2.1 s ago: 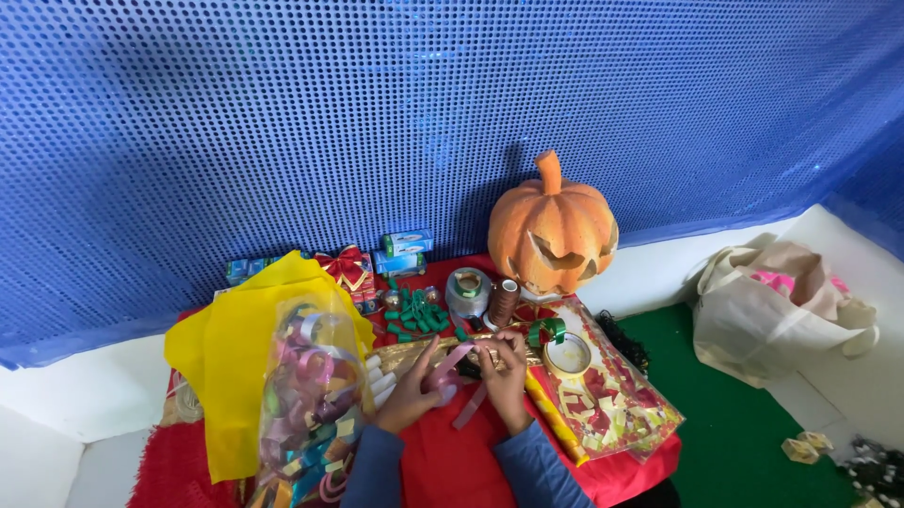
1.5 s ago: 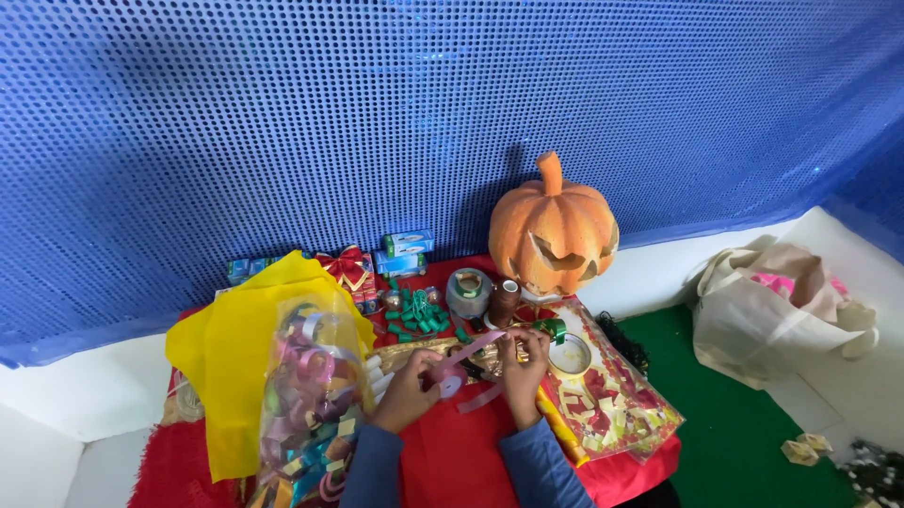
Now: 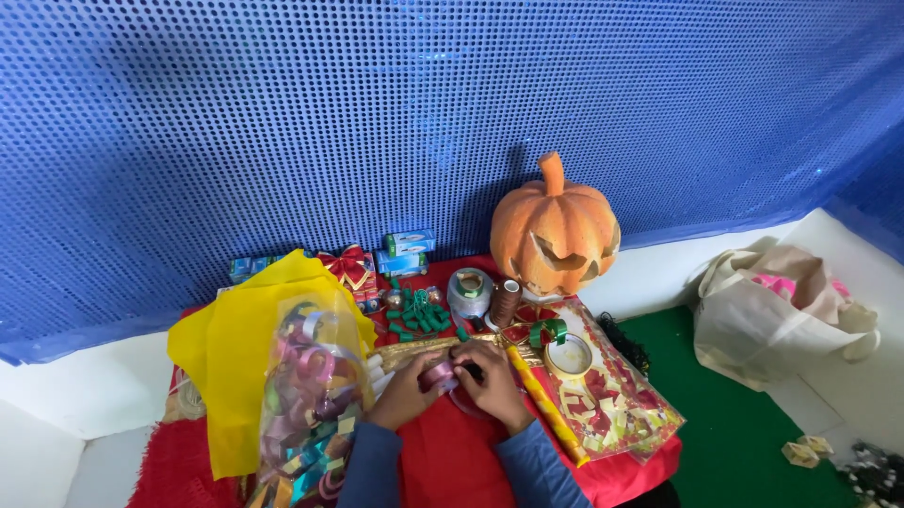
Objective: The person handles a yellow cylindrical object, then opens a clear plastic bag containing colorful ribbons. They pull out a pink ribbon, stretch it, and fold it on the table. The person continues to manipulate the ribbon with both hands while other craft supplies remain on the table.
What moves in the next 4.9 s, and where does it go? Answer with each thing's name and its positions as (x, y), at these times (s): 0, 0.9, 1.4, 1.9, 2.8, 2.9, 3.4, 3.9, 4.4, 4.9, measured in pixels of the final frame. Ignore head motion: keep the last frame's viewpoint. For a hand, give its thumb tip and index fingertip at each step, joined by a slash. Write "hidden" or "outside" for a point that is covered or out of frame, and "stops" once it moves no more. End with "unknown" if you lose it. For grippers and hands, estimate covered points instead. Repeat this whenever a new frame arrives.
left hand: (445, 383)/(442, 353) (437, 387)/(436, 371) (436, 382)/(435, 372) (426, 377)/(421, 365) (438, 377)/(434, 369) (436, 377)/(432, 372) (438, 379)/(435, 367) (438, 375)/(430, 356) (432, 373)/(434, 362) (432, 376)/(438, 365)
right hand: (454, 366)/(455, 364) (462, 359)/(462, 362) (482, 347)/(480, 341) (494, 341)/(494, 334) (438, 379)/(440, 365) (436, 379)/(440, 370) (443, 369)/(442, 367) (460, 355)/(456, 349) (475, 348)/(475, 342) (464, 369)/(457, 363)

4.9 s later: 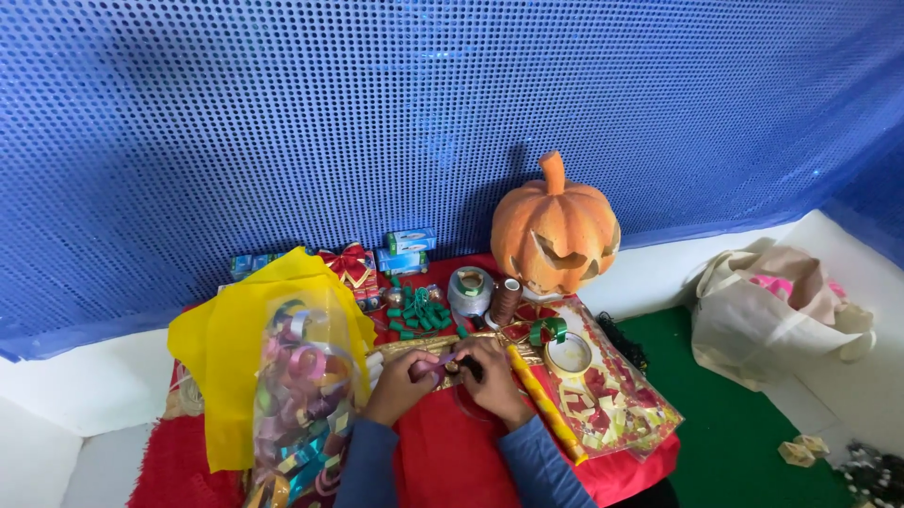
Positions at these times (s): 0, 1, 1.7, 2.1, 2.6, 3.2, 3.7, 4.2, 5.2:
pink ribbon roll: (428, 370) (438, 367) (381, 416) (290, 502) (321, 478) (373, 481) (357, 507) (416, 498) (423, 481)
left hand: (432, 375)/(438, 364) (433, 374)/(436, 357) (376, 425)/(380, 401) outside/(262, 504) unknown
right hand: (464, 368)/(457, 361) (469, 355)/(465, 350) (537, 382)/(536, 374) (473, 430)/(467, 407) (559, 380)/(554, 373) (598, 388)/(587, 368) (566, 400)/(552, 382) (438, 486)/(434, 478) (463, 447)/(469, 460)

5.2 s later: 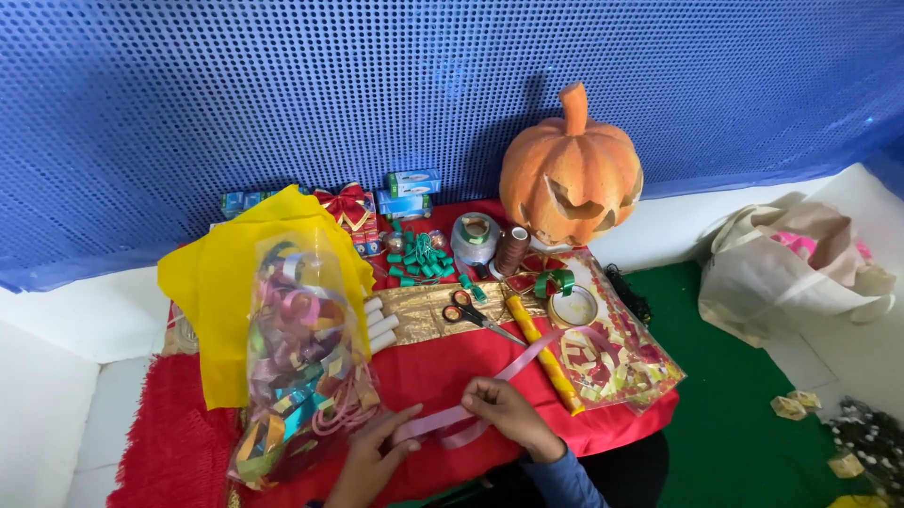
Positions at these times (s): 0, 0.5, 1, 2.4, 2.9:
left hand: (418, 441)/(419, 407) (407, 436)/(416, 415) (409, 436)/(422, 428) (402, 435)/(412, 425) (403, 436)/(413, 428)
right hand: (462, 398)/(467, 410) (454, 404)/(461, 412) (473, 400)/(479, 407) (593, 260)/(594, 272) (458, 320)/(457, 311)

